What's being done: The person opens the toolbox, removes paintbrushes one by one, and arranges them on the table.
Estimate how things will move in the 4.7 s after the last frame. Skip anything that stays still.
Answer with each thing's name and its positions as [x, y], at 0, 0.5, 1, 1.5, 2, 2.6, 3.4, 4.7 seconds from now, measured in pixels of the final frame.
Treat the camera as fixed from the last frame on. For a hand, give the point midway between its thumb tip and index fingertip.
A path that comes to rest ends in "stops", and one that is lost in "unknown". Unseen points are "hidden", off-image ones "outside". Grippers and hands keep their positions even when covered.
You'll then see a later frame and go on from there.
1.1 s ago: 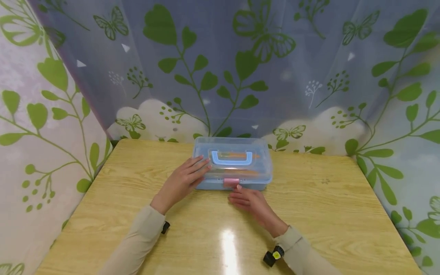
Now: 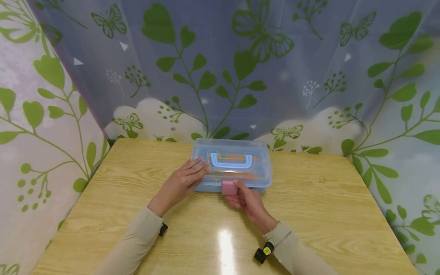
right hand: [232, 182] [232, 185] [231, 187] [231, 192] [233, 197] [233, 199] [273, 186] [266, 180]

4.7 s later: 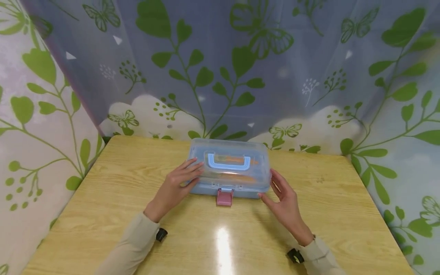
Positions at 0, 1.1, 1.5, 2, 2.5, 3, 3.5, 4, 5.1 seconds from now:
left hand: [203, 174] [198, 162] [191, 176] [183, 194] [186, 199] [188, 199] [189, 199] [189, 199] [189, 209]
right hand: [264, 179] [269, 169] [269, 163] [270, 156] [272, 146] [272, 140] [272, 132] [269, 128] [265, 134]

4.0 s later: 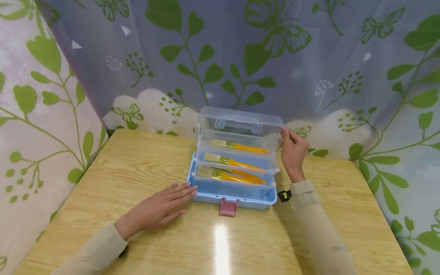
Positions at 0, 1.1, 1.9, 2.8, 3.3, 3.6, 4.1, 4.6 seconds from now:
blue plastic toolbox with clear lid: [235, 167] [235, 173] [236, 176] [238, 180] stops
left hand: [192, 199] [192, 209] [194, 213] [196, 221] stops
right hand: [279, 129] [273, 135] [271, 143] [272, 153] [271, 155] [273, 155] [287, 150] [253, 167]

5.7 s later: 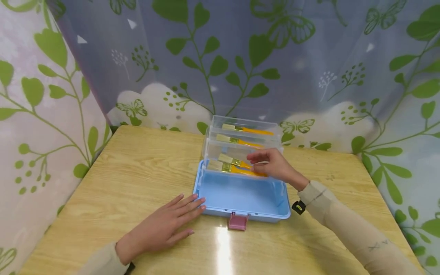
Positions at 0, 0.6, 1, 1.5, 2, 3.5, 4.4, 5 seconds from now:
medium paintbrush with orange handle: [243, 164] [247, 163] [247, 162] [247, 162] [248, 162] [279, 162] [308, 171] [309, 175]
right hand: [249, 162] [252, 165] [252, 165] [252, 164] [253, 164] [280, 165] [304, 174] [305, 179]

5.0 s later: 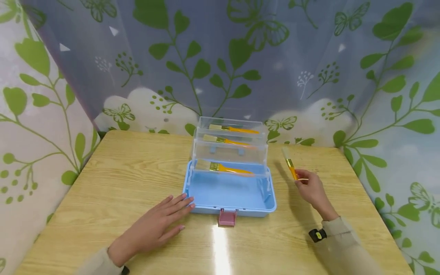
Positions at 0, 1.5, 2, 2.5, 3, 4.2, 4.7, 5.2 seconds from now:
medium paintbrush with orange handle: [292, 170] [286, 174] [282, 170] stops
right hand: [291, 174] [283, 180] [283, 170] [271, 163] [258, 159] [239, 155] [233, 162] [229, 164]

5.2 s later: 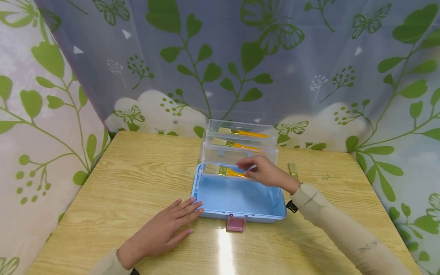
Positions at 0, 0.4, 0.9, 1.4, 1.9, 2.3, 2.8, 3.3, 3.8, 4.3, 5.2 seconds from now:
wide paintbrush with orange handle: [231, 173] [231, 173] [234, 169] [234, 168] [235, 168] [235, 170] [236, 171] [238, 167] [251, 164] [276, 168] [313, 177]
right hand: [239, 168] [239, 170] [242, 170] [242, 170] [241, 171] [242, 170] [243, 171] [244, 167] [256, 167] [278, 172] [311, 183]

